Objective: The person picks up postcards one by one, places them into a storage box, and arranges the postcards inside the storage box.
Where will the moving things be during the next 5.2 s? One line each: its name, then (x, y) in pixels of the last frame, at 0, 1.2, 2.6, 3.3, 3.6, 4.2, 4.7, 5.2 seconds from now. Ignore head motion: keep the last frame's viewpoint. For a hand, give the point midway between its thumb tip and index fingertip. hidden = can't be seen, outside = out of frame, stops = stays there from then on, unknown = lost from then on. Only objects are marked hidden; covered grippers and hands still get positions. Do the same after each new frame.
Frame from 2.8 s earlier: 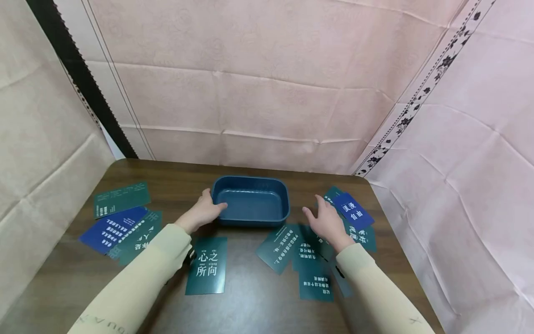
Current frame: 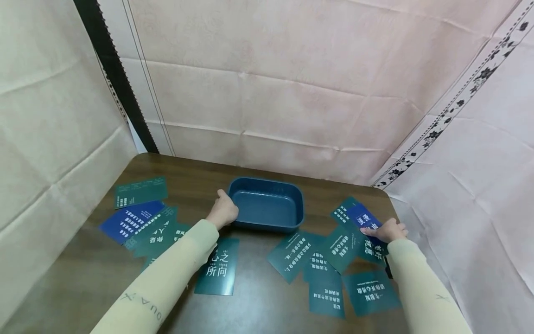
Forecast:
blue postcard with four large characters 浪漫自由: (367, 221) (367, 221) (371, 219) (320, 184) (303, 185) (280, 191) (273, 203) (274, 207)
right hand: (377, 227) (378, 228) (386, 216) (335, 181) (319, 179) (294, 183) (283, 192) (281, 196)

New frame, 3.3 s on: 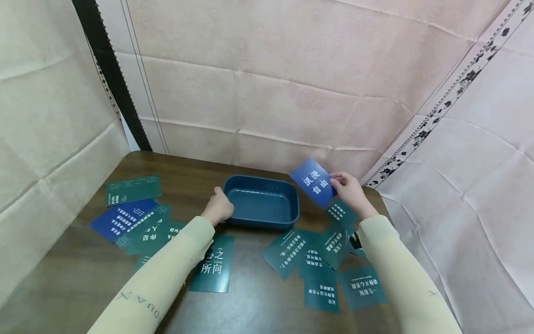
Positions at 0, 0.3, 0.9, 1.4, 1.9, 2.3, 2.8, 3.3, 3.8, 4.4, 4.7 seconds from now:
blue postcard with four large characters 浪漫自由: (315, 182) (299, 182) (276, 189) (269, 201) (269, 204) (266, 205) (265, 206) stops
right hand: (329, 179) (313, 177) (289, 180) (278, 190) (277, 193) (275, 194) (274, 197) (272, 199) (272, 199) (300, 191) (321, 197)

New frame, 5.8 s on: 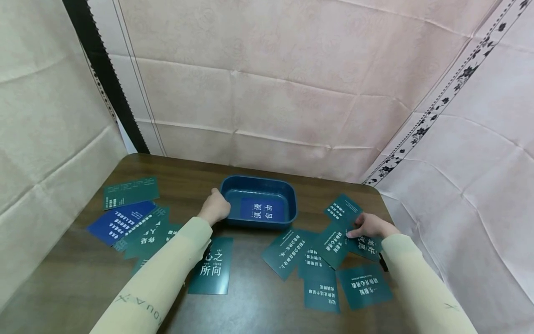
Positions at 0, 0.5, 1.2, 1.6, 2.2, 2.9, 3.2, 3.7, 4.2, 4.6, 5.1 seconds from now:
green postcard with four large characters 美好祝愿: (365, 244) (365, 243) (365, 244) (366, 244) (368, 244) (365, 237) (355, 224) (326, 195) (294, 184) (273, 189) (266, 200)
right hand: (351, 229) (360, 238) (362, 239) (363, 239) (366, 238) (371, 226) (363, 212) (336, 185) (304, 173) (280, 176) (269, 189)

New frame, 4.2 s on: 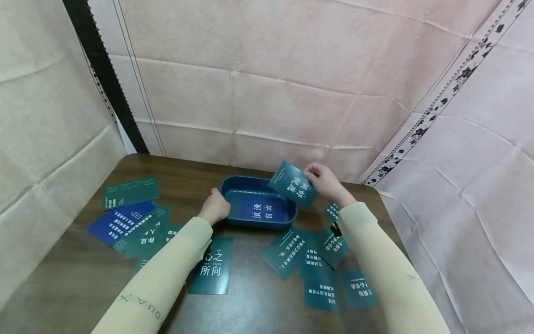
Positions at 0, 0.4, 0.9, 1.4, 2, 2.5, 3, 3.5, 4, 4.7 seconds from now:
green postcard with four large characters 美好祝愿: (294, 184) (273, 189) (266, 200) (263, 206) (260, 209) stops
right hand: (303, 173) (279, 176) (269, 189) (265, 194) (262, 200) (262, 197) (303, 177) (333, 193) (342, 202) (345, 206)

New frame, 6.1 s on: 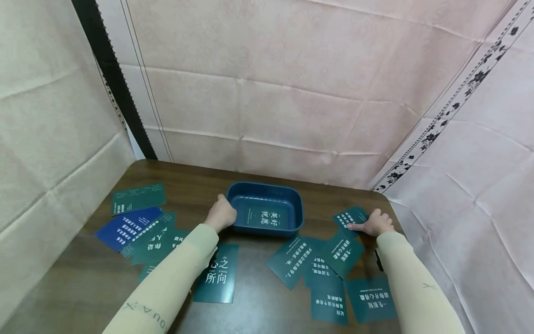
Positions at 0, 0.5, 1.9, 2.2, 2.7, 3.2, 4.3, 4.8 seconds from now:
green postcard with three lines of small text: (352, 221) (355, 222) (365, 220) (356, 208) (334, 197) (309, 197) (269, 207) (261, 212)
right hand: (362, 221) (367, 224) (381, 220) (372, 210) (351, 199) (326, 197) (279, 201) (272, 211)

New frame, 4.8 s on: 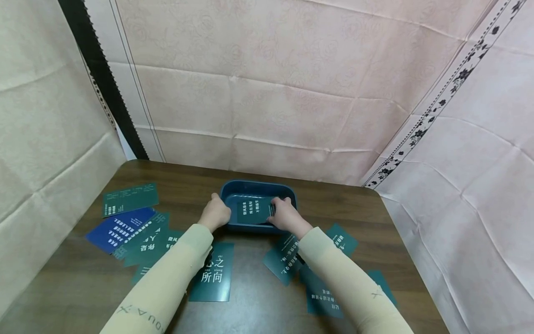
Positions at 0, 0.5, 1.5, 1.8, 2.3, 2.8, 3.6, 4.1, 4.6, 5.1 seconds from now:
right hand: (267, 209) (267, 215) (316, 203) (331, 217) (342, 227) (345, 231) (345, 235) stops

